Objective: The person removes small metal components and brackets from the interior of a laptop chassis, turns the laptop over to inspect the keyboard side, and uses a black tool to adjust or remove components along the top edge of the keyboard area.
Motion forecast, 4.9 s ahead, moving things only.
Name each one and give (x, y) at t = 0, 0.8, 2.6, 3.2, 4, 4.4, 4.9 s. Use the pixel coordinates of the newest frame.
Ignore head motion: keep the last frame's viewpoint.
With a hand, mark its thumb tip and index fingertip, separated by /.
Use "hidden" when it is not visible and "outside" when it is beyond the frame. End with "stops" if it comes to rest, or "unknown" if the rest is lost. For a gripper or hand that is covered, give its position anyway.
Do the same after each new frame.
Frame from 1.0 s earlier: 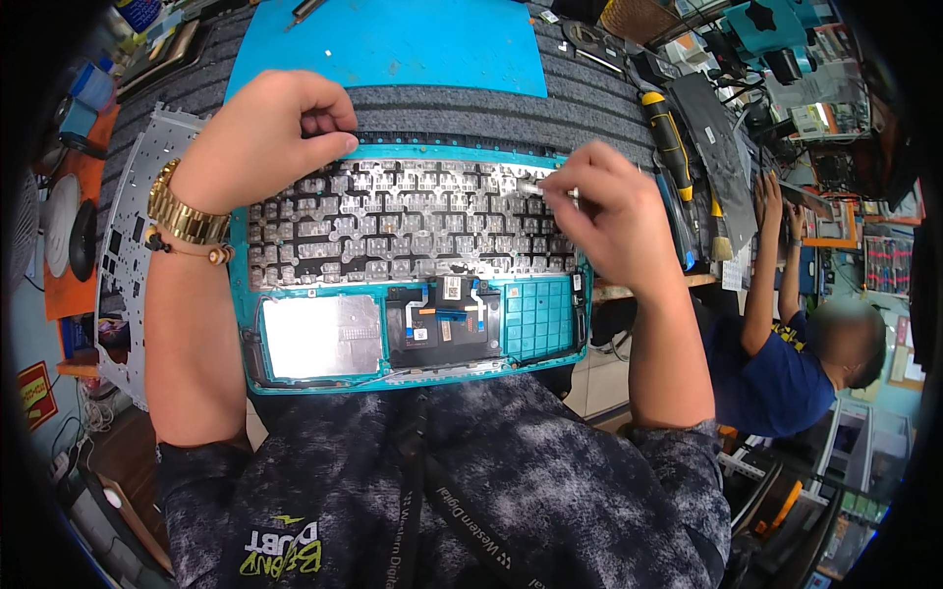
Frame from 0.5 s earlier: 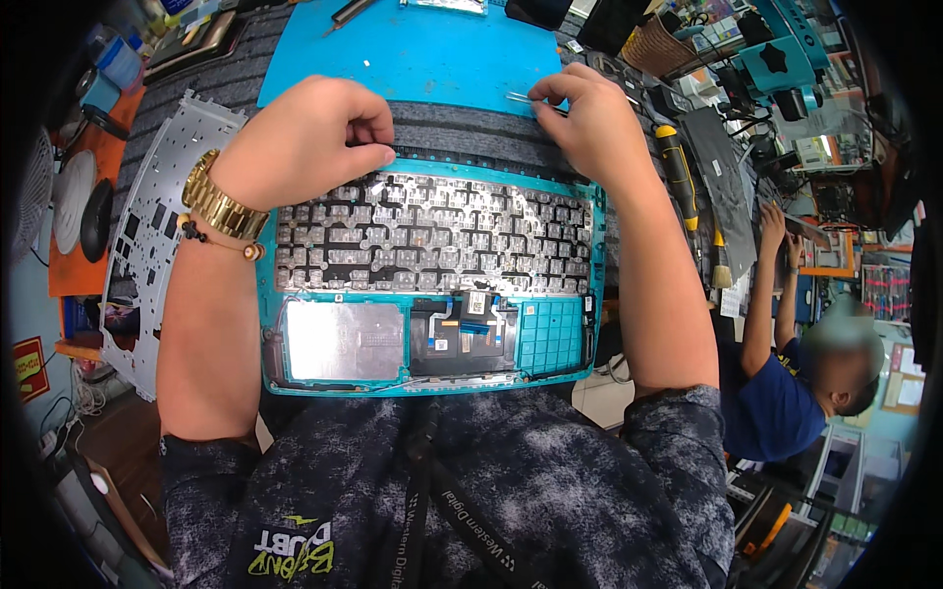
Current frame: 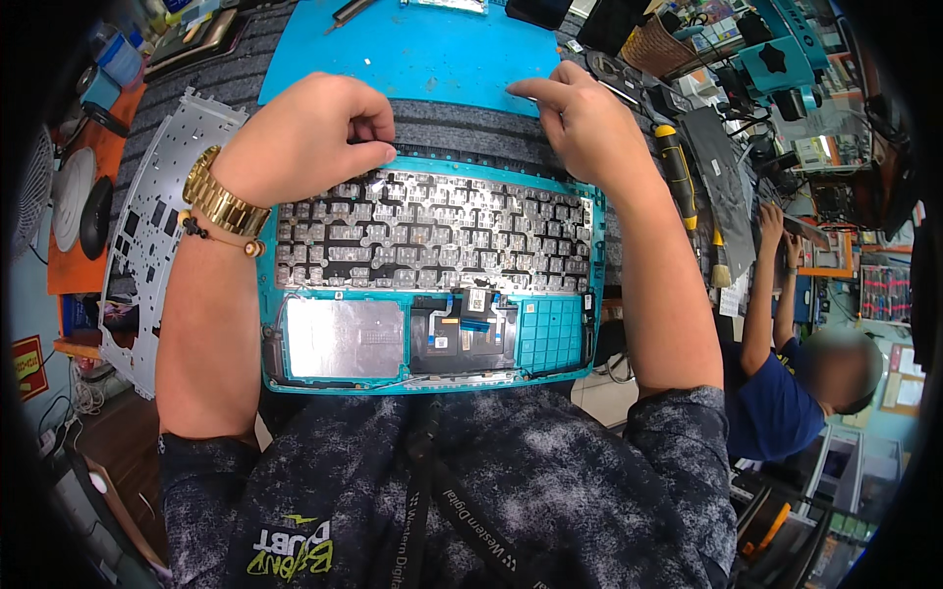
small metal tweezers: (535, 100) (529, 98) (564, 276) (560, 275) (567, 270) (566, 270) (559, 110)
right hand: (543, 104)/(516, 87) (540, 100)/(511, 84) (571, 283)/(566, 269) (569, 283)/(564, 269) (576, 279)/(573, 265) (577, 279)/(572, 263) (574, 126)/(566, 107)

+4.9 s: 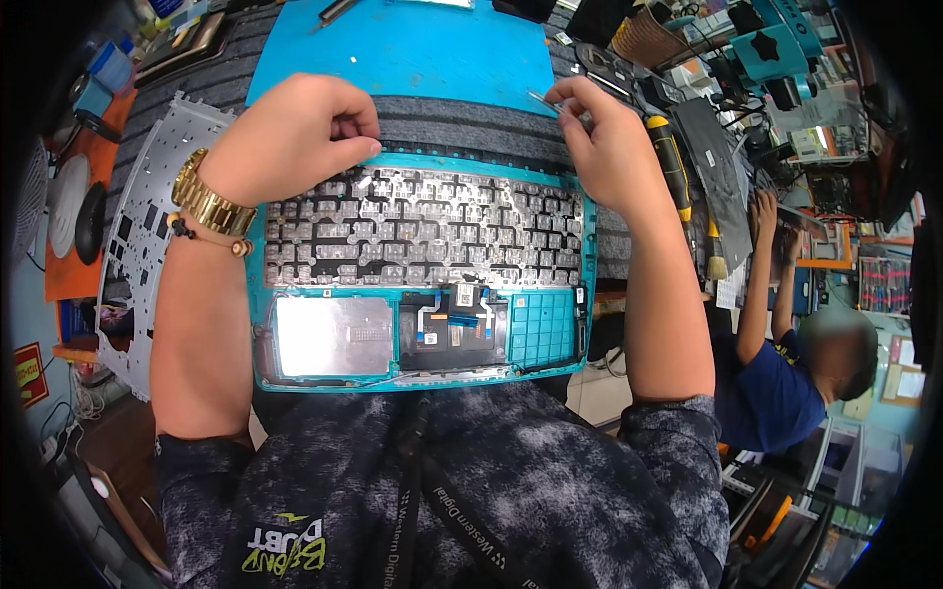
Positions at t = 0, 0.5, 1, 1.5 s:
small metal tweezers: (548, 103) (533, 92) (544, 93) (551, 73)
right hand: (563, 118)/(554, 99) (550, 98)/(522, 85) (562, 101)/(526, 80) (546, 99)/(537, 75)

